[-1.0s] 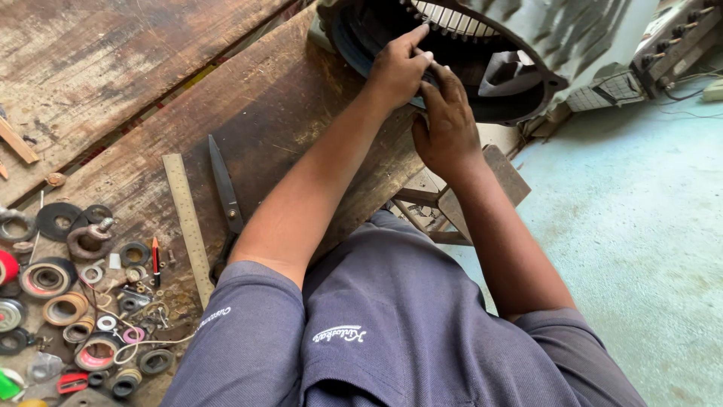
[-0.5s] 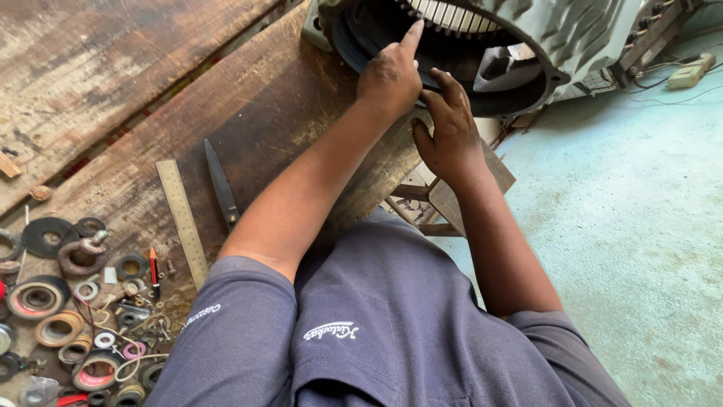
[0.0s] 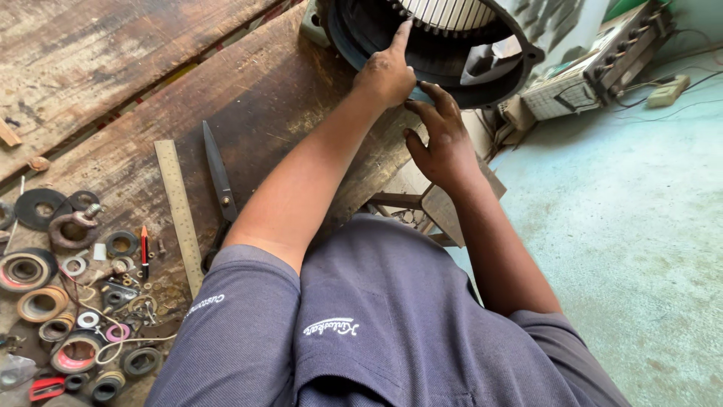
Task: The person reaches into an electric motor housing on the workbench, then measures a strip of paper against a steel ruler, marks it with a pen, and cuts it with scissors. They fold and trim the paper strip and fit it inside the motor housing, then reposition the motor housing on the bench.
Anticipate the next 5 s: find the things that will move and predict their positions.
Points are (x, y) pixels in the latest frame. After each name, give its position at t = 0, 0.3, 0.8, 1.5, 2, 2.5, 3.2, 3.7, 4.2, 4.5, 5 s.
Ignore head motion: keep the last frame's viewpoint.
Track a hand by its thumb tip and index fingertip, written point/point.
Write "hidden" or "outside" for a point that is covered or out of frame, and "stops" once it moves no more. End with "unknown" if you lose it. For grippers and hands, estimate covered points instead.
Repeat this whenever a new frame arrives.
grey-green finned motor housing: (458, 34) (458, 34) (458, 34) (458, 34) (458, 34) (458, 34) (458, 34) (458, 34) (458, 34) (458, 34) outside
left hand: (408, 69)/(403, 17) (410, 65)/(398, 39) (362, 76)/(383, 91) (435, 249)/(369, 220) (384, 327)/(363, 247) (341, 292)/(303, 294) (306, 390)/(312, 320) (257, 319)/(263, 305) (302, 264)/(316, 256) (405, 116)/(349, 78) outside
right hand: (408, 134)/(409, 102) (407, 138)/(407, 106) (390, 139)/(406, 87) (485, 204)/(395, 188) (375, 254)/(337, 235) (534, 267)/(425, 308) (307, 252)/(300, 239) (272, 314)/(256, 297) (489, 192)/(507, 174) (543, 61)/outside (453, 0)/outside

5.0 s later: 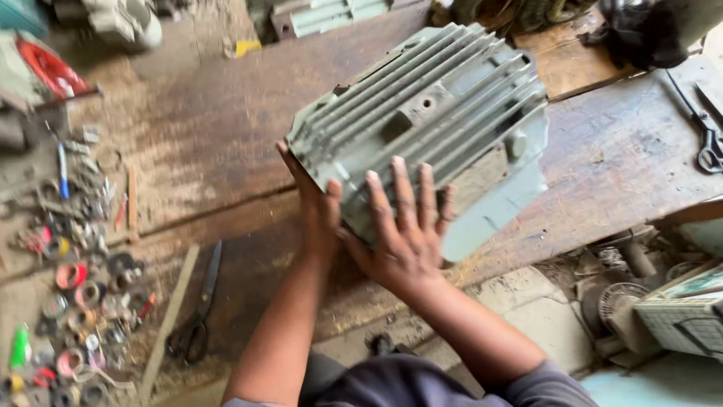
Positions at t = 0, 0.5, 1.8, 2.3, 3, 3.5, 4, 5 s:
grey-green finned motor housing: (424, 138) (417, 106) (372, 143) (311, 61) (332, 52) (339, 42) (363, 35) (361, 60)
left hand: (333, 175)/(282, 145) (303, 96)/(308, 85) (325, 196)/(300, 177) (223, 108)/(205, 106) (341, 95)/(275, 140) (269, 31)/(215, 13) (382, 112)/(312, 96) (325, 216)/(280, 195)
right hand: (346, 228)/(374, 176) (315, 153)/(329, 104) (515, 146)/(494, 121) (420, 85)/(425, 63) outside (438, 32)/(438, 14) (458, 38)/(441, 8) (459, 85)/(466, 60)

